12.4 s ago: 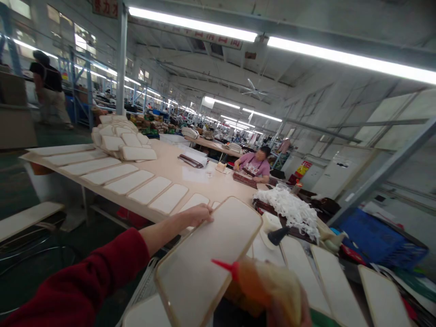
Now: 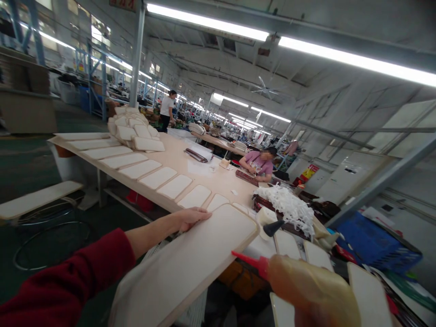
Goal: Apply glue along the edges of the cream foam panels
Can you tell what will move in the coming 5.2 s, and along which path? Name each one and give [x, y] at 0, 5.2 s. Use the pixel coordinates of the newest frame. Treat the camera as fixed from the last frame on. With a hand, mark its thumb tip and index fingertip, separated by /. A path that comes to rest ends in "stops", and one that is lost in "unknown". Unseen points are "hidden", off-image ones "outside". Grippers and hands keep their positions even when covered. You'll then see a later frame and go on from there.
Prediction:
left hand: [215, 216]/[212, 219] [205, 255]/[207, 257]

